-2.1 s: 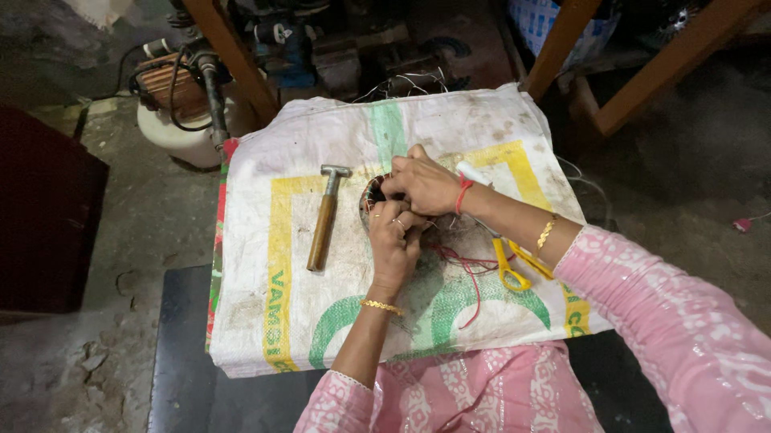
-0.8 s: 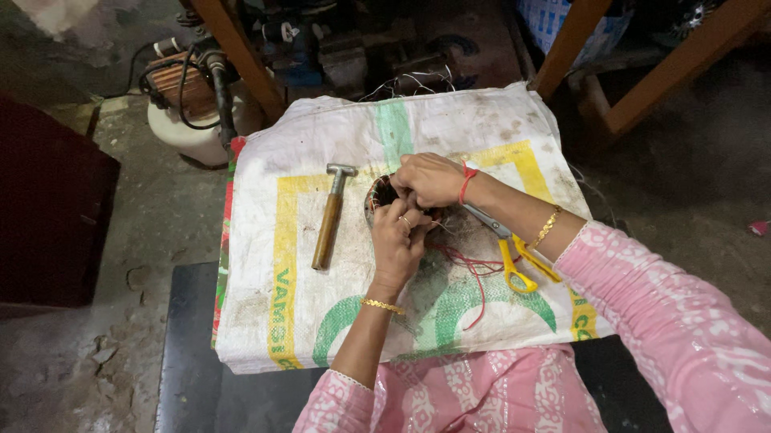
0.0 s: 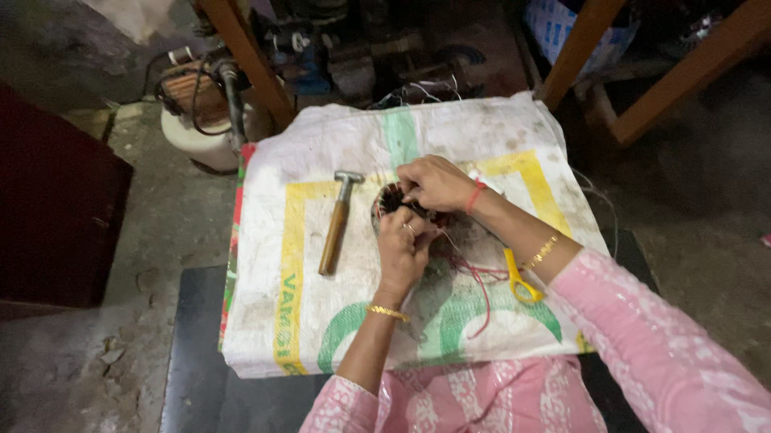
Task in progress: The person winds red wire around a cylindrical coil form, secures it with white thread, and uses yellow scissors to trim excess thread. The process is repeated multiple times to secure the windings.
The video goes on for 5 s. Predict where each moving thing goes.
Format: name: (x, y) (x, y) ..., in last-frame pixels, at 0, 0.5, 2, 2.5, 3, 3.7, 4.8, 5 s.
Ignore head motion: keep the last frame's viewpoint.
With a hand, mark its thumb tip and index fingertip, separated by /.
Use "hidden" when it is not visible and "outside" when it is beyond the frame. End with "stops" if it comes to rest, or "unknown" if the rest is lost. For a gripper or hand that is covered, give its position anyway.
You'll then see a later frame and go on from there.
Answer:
length of white binding thread: (445, 235) (442, 231) (446, 235) (446, 233) (424, 219) (440, 220) (438, 233) (437, 233)
right hand: (410, 196)/(412, 187) (407, 199)/(408, 192) (424, 212)/(418, 202) (426, 213)/(418, 208) (423, 222)/(417, 210) (444, 204)/(453, 201) (443, 240)/(444, 236) (439, 240)/(445, 225)

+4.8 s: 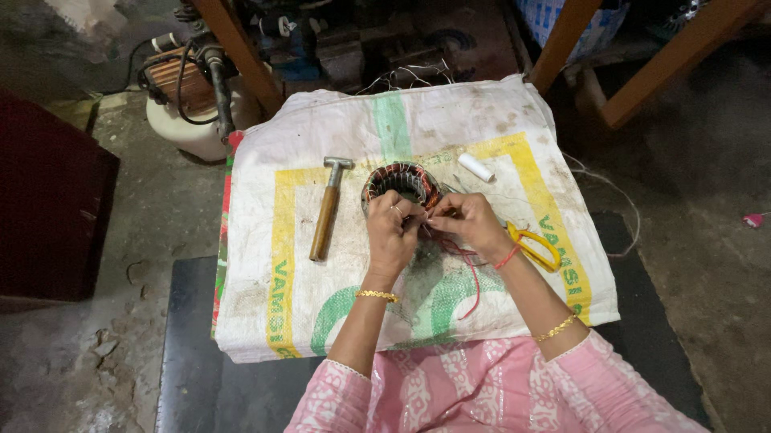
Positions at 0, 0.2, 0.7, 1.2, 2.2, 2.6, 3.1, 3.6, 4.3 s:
right hand: (433, 223)/(433, 219) (429, 223)/(434, 208) (420, 230)/(441, 201) (425, 234)/(453, 204) (425, 233)/(441, 214) (434, 237)/(454, 209) (438, 231)/(448, 202) (446, 216)/(454, 164) (439, 211)/(440, 197)

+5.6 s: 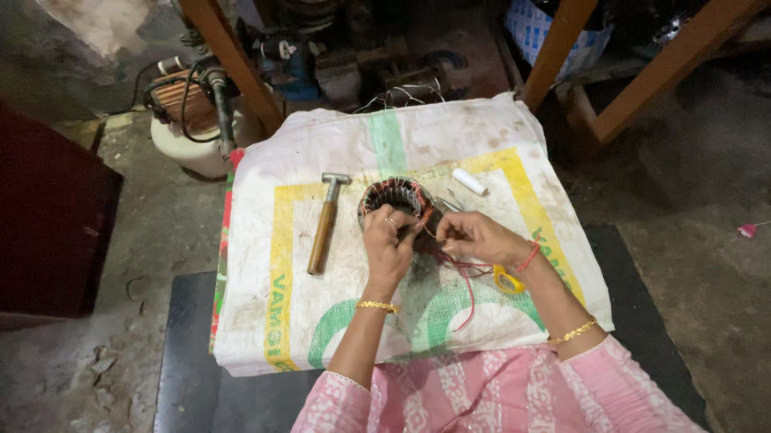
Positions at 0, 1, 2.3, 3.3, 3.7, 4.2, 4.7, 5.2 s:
length of white binding thread: (431, 233) (435, 227) (431, 216) (444, 231) (424, 228) (427, 224) (425, 217) (412, 200)
left hand: (420, 227)/(415, 223) (420, 227)/(412, 225) (418, 226)/(412, 224) (419, 224)/(411, 224) (418, 225)/(414, 221) (414, 227)/(412, 221) (419, 229)/(415, 220) (414, 243)/(410, 222)
right hand: (445, 251)/(445, 246) (454, 218)/(452, 223) (441, 219)/(439, 211) (475, 238)/(478, 233) (431, 238)/(438, 223) (434, 227)/(436, 231) (434, 204)/(433, 218) (413, 192)/(421, 211)

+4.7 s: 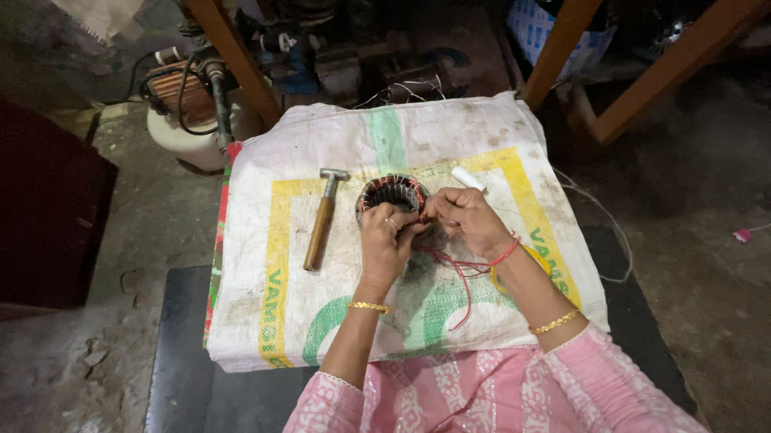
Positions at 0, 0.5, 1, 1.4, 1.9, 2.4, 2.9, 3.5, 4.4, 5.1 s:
length of white binding thread: (425, 214) (413, 196) (413, 222) (411, 229) (408, 220) (413, 238) (413, 212) (417, 240) (414, 229) (412, 227)
left hand: (419, 226)/(415, 217) (414, 240)/(410, 219) (403, 236)/(409, 222) (406, 233)/(407, 224) (411, 233)/(404, 226) (403, 237)/(406, 223) (413, 234)/(407, 223) (412, 235)/(408, 224) (407, 226)/(405, 224) (408, 223)/(405, 224)
right hand: (435, 201)/(434, 215) (414, 188)/(422, 207) (420, 229)/(424, 246) (427, 214)/(428, 235) (409, 203)/(419, 223) (416, 249)/(424, 256) (410, 173)/(416, 194) (417, 256)/(425, 262) (423, 235)/(421, 243) (423, 225)/(407, 205)

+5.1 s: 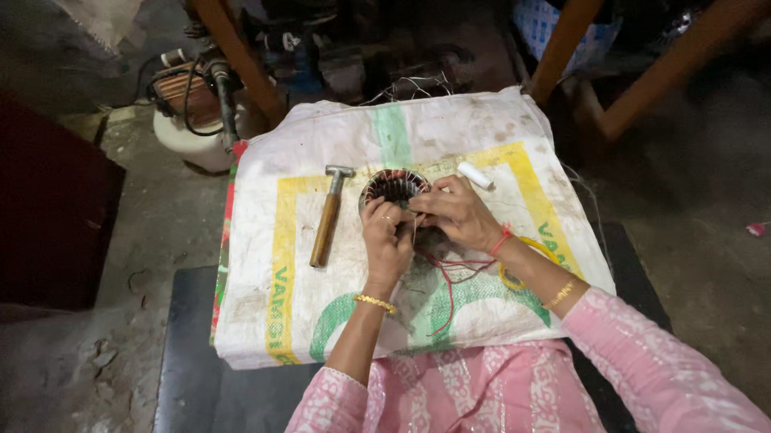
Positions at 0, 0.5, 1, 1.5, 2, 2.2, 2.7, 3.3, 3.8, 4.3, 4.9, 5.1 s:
length of white binding thread: (416, 226) (418, 230) (421, 234) (420, 236) (422, 231) (424, 236) (420, 236) (422, 239) (428, 234) (434, 233) stops
right hand: (426, 224)/(409, 205) (433, 220)/(417, 209) (430, 221)/(414, 210) (429, 219)/(415, 200) (437, 214)/(421, 208) (435, 220)/(423, 208) (431, 223)/(423, 205) (431, 270)/(438, 256) (428, 254)/(432, 253) (471, 256)/(471, 257) (479, 273)/(478, 279) (490, 273)/(496, 279)

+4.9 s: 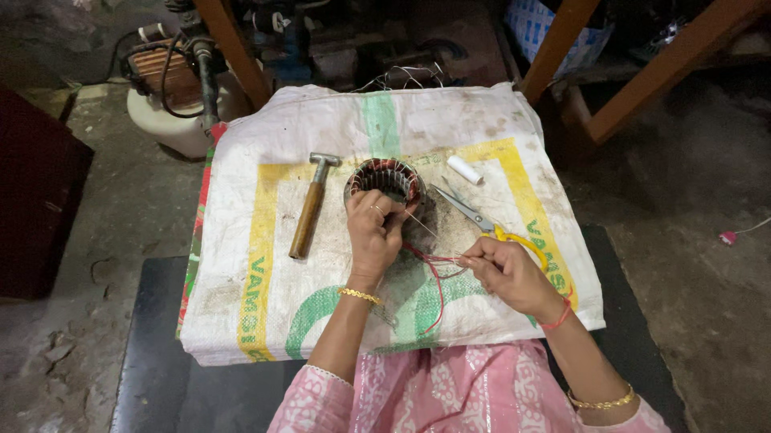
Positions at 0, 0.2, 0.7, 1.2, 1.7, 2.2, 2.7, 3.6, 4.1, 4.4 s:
length of white binding thread: (426, 229) (427, 225) (419, 220) (412, 215) (426, 212) (424, 204) hidden hidden (422, 209) (427, 195)
right hand: (468, 265)/(467, 271) (480, 266)/(485, 272) (493, 238)/(495, 218) (409, 230)/(416, 226) (450, 220)/(448, 228) (475, 196)/(472, 204) (463, 208)/(467, 204) (492, 249)/(497, 223) (430, 227)/(435, 222) (448, 171)/(449, 177)

